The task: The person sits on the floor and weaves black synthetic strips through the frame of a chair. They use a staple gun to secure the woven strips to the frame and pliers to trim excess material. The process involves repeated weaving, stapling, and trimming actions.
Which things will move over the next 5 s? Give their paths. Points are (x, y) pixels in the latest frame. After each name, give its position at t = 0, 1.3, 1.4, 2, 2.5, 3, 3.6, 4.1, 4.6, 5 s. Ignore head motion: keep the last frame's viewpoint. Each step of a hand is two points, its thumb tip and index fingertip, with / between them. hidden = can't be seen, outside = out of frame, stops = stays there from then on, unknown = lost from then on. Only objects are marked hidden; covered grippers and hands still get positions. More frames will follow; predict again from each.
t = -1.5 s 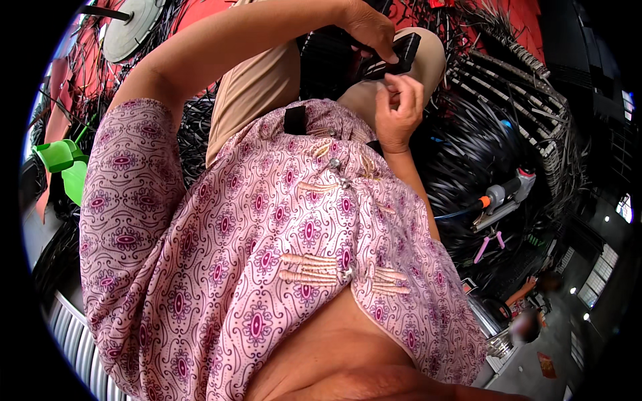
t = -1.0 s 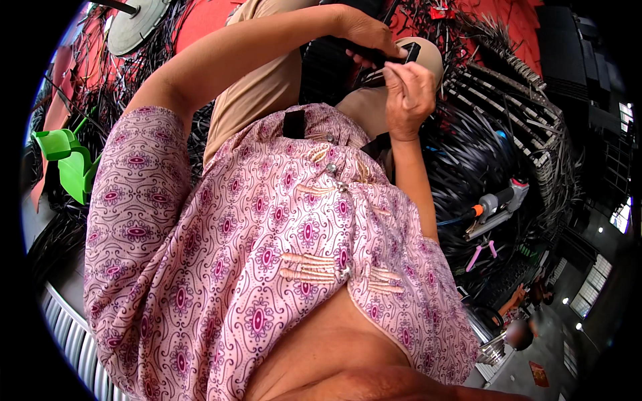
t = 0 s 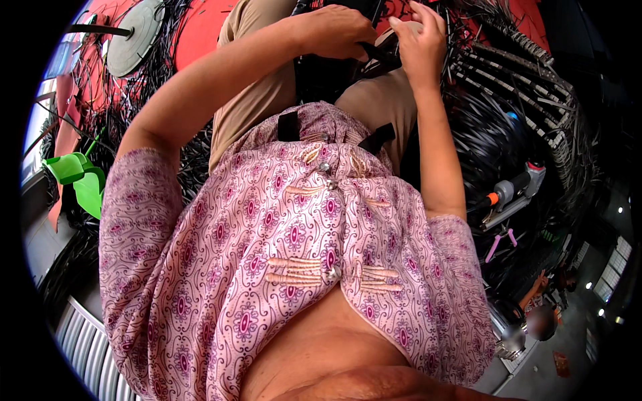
black woven chair frame: (336, 65) (332, 63) (338, 69) (337, 71) (335, 72) (334, 70) (329, 53) (323, 53) (327, 62) (337, 63)
black synthetic strip: (376, 48) (369, 20) (365, 29) (368, 31) (361, 28) (369, 23) (379, 50) (358, 45) (371, 49) (375, 44)
left hand: (362, 57)/(361, 44) (360, 24)/(358, 19) (360, 46)/(363, 34) (359, 55)/(372, 37) (356, 55)/(367, 35) (361, 51)/(369, 35) (383, 42)/(369, 46) (391, 25)/(379, 47) (358, 57)/(362, 41) (356, 41)/(361, 35)
right hand: (395, 20)/(409, 9) (367, 24)/(376, 33) (361, 24)/(369, 29) (364, 24)/(370, 27) (364, 23)/(366, 25) (370, 13)/(376, 9) (372, 68)/(373, 62) (355, 58)/(353, 54) (354, 47)/(368, 42) (367, 51)/(412, 34)

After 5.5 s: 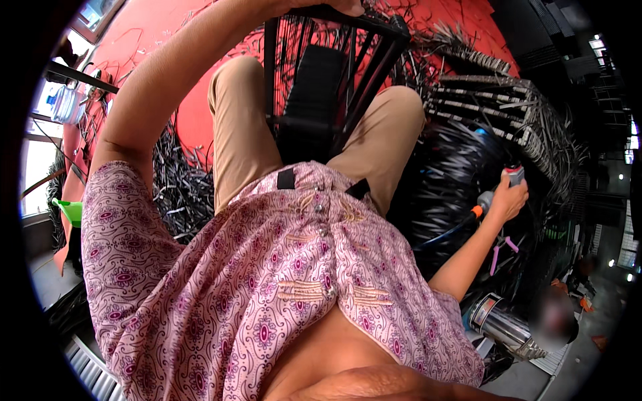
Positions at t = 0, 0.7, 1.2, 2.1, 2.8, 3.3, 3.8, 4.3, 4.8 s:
black woven chair frame: (326, 75) (323, 76) (317, 75) (314, 78) (335, 76) (341, 75) (347, 75) (350, 73) (325, 73)
grey pneumatic staple gun: (510, 187) (521, 207) (434, 133) (375, 101) (475, 134) (510, 195) stops
pink-handled pliers: (504, 248) (504, 248) (504, 248) (504, 248) (504, 248) (504, 248) (501, 247) (534, 258) (410, 111)
black synthetic strip: (367, 14) (373, 22) (372, 20) (374, 22) (356, 15) (343, 10) outside outside hidden
left hand: (348, 15)/(349, 15) (358, 22)/(359, 20) (363, 25)/(363, 22) (367, 26)/(366, 22) (352, 24)/(348, 18) (349, 26)/(346, 17) (336, 30)/(344, 27) (349, 34)/(355, 30) (369, 105)/(394, 103)
right hand: (503, 170)/(523, 179) (517, 201)/(533, 198) (424, 157)/(452, 131) (384, 132)/(410, 91) (447, 147)/(464, 138) (506, 179)/(525, 188) (490, 255)/(493, 254) (530, 258)/(525, 260) (407, 155)/(406, 111)

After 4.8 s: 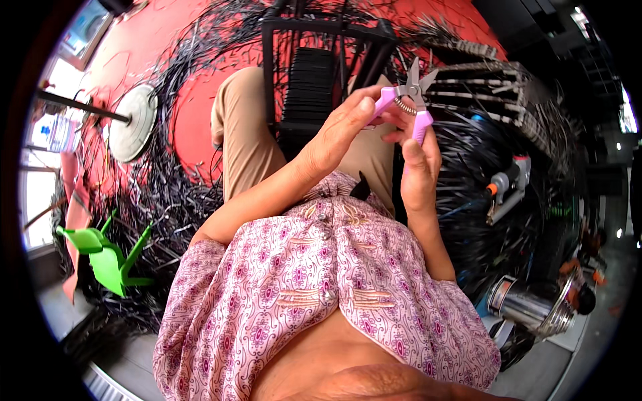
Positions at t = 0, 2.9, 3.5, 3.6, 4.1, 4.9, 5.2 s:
black woven chair frame: (321, 72) (321, 81) (323, 92) (323, 96) (317, 106) (322, 101) (324, 100)
pink-handled pliers: (409, 98) (512, 238) stops
black synthetic strip: hidden (318, 139) (353, 164) (351, 162) (360, 39) (343, 34) (339, 40)
left hand: (368, 98)/(391, 95) outside (338, 62)/(321, 43) (332, 69)/(316, 52) (334, 81)/(318, 60) (335, 82)/(313, 63) (336, 82)/(314, 63)
right hand: (411, 142)/(404, 100) (314, 143)/(317, 159) (348, 136)/(328, 121) (335, 142)/(320, 119) (344, 47)/(341, 48) (332, 36)/(335, 50) (330, 41)/(342, 55)

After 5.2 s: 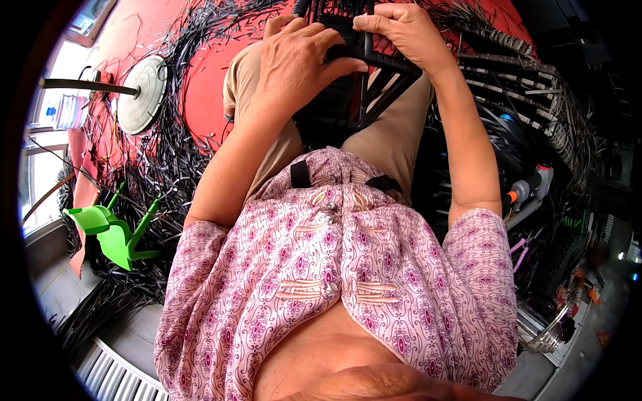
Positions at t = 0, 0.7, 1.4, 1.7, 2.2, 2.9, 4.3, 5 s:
black woven chair frame: (346, 88) (344, 95) (327, 88) (324, 87) (329, 92) (352, 50) (333, 86) (338, 87)
black synthetic strip: (369, 20) (369, 30) (367, 76) (365, 137) (360, 17) (363, 29) (363, 11) (364, 20)
left hand: (362, 68)/(338, 43) (361, 70)/(374, 49) (402, 40)/(348, 52) (401, 31)/(346, 54) (363, 52)/(361, 31) (353, 68)/(355, 49) (359, 31)/(352, 23) (351, 65)/(352, 46)
right hand: (358, 20)/(371, 37) (365, 26)/(365, 20) (353, 89)/(350, 79) (364, 83)/(363, 78) (360, 31)/(362, 39) (366, 16)/(372, 4) (356, 23)/(360, 32) (385, 16)/(395, 2)

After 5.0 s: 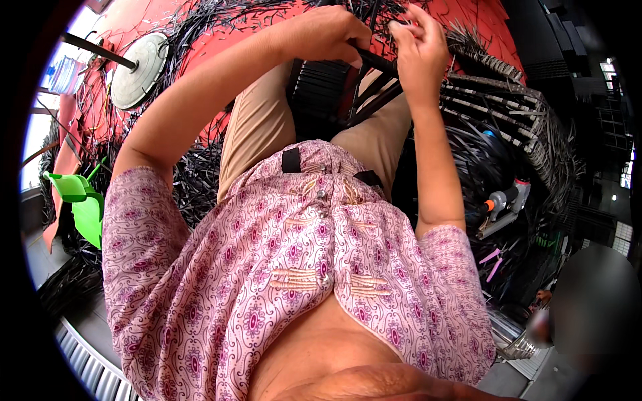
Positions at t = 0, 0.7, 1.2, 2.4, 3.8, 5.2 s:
black woven chair frame: (339, 82) (328, 78) (334, 75) (367, 45) (365, 54) (349, 52)
grey pneumatic staple gun: (510, 200) (510, 200) (510, 200) (510, 200) (510, 197) (402, 91)
black synthetic strip: (373, 25) (347, 66) (368, 20) outside outside outside
left hand: (355, 63)/(357, 47) (394, 42)/(367, 60) (357, 32)/(355, 32) (399, 8)/(376, 2) (395, 8)/(376, 4) (394, 1)/outside
right hand: (393, 24)/(404, 13) (341, 82)/(337, 74) (357, 35)/(364, 40) (446, 6)/(442, 7) (501, 185)/(508, 196) (415, 126)/(431, 87)

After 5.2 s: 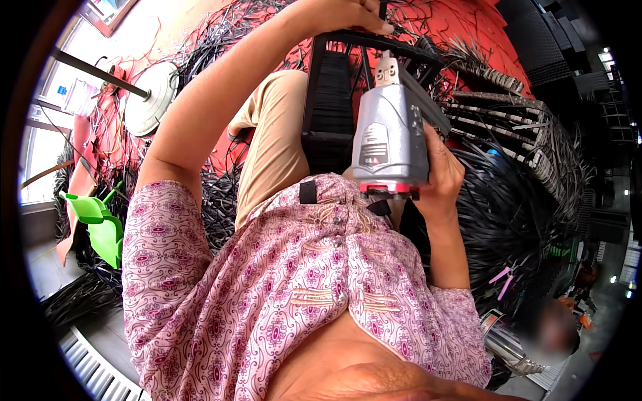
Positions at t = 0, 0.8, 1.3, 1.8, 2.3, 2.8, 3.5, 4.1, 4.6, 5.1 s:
black woven chair frame: (346, 88) (343, 84) (357, 91) (359, 85) (359, 91) (353, 78) (353, 78) (353, 78) (353, 78) (362, 87)
grey pneumatic staple gun: (393, 130) (383, 116) (524, 166) (536, 245) (525, 232) stops
pink-handled pliers: (505, 279) (505, 279) (505, 279) (505, 279) (505, 269) (568, 231) (440, 111) (414, 64) (412, 63) (473, 99)
black synthetic strip: (383, 12) (383, 14) (376, 6) outside (370, 6) (384, 41) (400, 88) (394, 91) (393, 88) hidden
left hand: (385, 33)/(361, 31) (388, 32)/(366, 31) (380, 31)/(361, 30) (368, 37)/(367, 26) (362, 46)/(381, 42) (413, 172)/(424, 146) (389, 112)/(397, 105) (384, 116)/(393, 116) (379, 112)/(388, 108) (387, 8)/(361, 9)
right hand: (413, 158)/(423, 120) (397, 142)/(411, 112) (475, 177)/(495, 167) (523, 220)/(538, 231) (499, 267)/(505, 267) (551, 249)/(555, 241) (405, 128)/(448, 83) (420, 84)/(429, 38) (419, 81)/(429, 44) (443, 106)/(487, 80)

